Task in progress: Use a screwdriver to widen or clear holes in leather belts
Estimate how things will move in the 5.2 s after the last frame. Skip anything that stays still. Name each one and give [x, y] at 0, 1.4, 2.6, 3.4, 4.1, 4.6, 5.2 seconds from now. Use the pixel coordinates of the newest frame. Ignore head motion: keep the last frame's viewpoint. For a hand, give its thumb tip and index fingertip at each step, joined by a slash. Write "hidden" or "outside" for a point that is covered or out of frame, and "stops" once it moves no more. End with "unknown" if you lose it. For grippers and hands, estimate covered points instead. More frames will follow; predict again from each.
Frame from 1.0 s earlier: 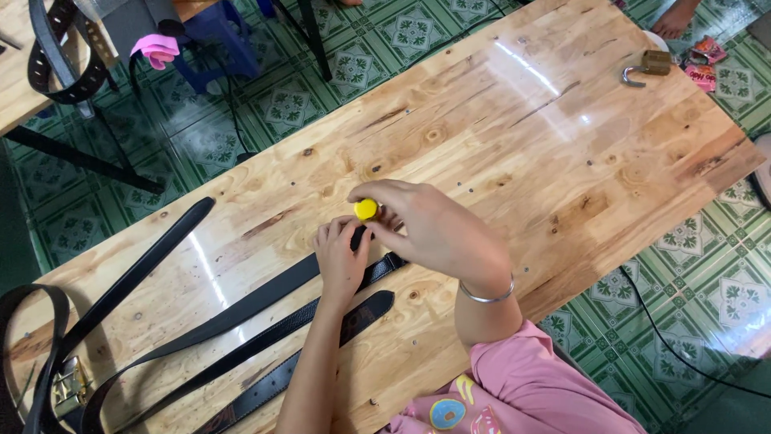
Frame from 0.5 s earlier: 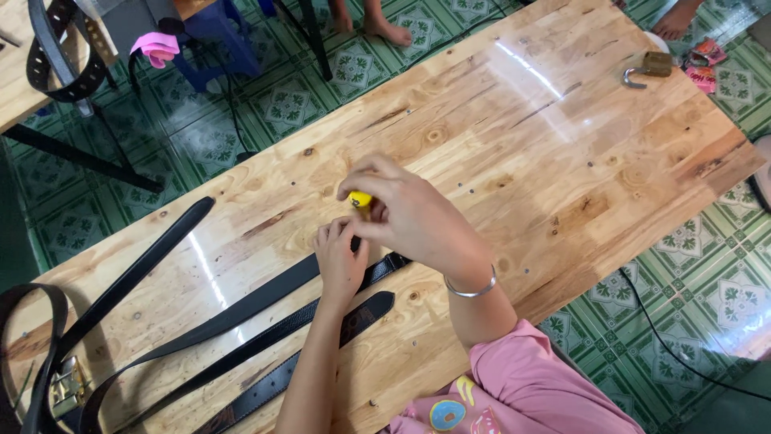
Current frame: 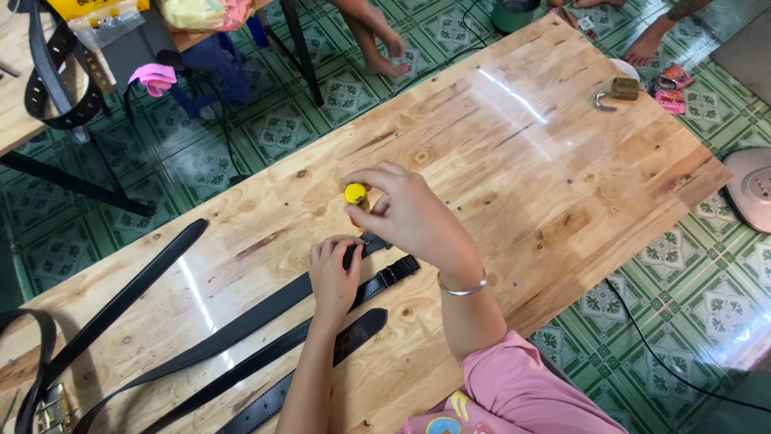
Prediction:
yellow and red screwdriver: [358, 205] [359, 206] [357, 209] [383, 236] [356, 259] [383, 204] [429, 173]
left hand: [361, 246]/[359, 245] [372, 253]/[360, 232] [369, 245]/[362, 240] [367, 249]/[363, 243] [364, 257]/[365, 236] [368, 239]/[358, 235] [370, 240]/[367, 231]
right hand: [354, 208]/[344, 185] [354, 210]/[343, 181] [341, 226]/[351, 200] [370, 244]/[375, 215] [357, 276]/[355, 234] [373, 216]/[390, 201] [432, 159]/[425, 161]

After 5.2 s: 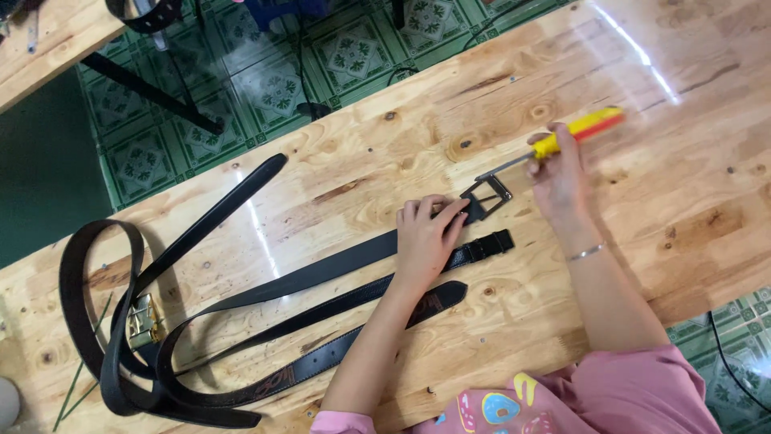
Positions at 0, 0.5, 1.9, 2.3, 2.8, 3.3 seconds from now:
yellow and red screwdriver: [554, 143] [545, 137] [542, 143] [546, 146] [553, 158] [472, 197]
left hand: [468, 215]/[465, 203] [466, 213]/[465, 210] [450, 211]/[461, 204] [466, 233]/[453, 220] [480, 233]/[462, 208] [475, 231]/[458, 202]
right hand: [564, 126]/[551, 127] [548, 123]/[536, 124] [543, 125]/[534, 128] [551, 128]/[541, 131] [544, 137]/[536, 149] [486, 228]/[476, 201]

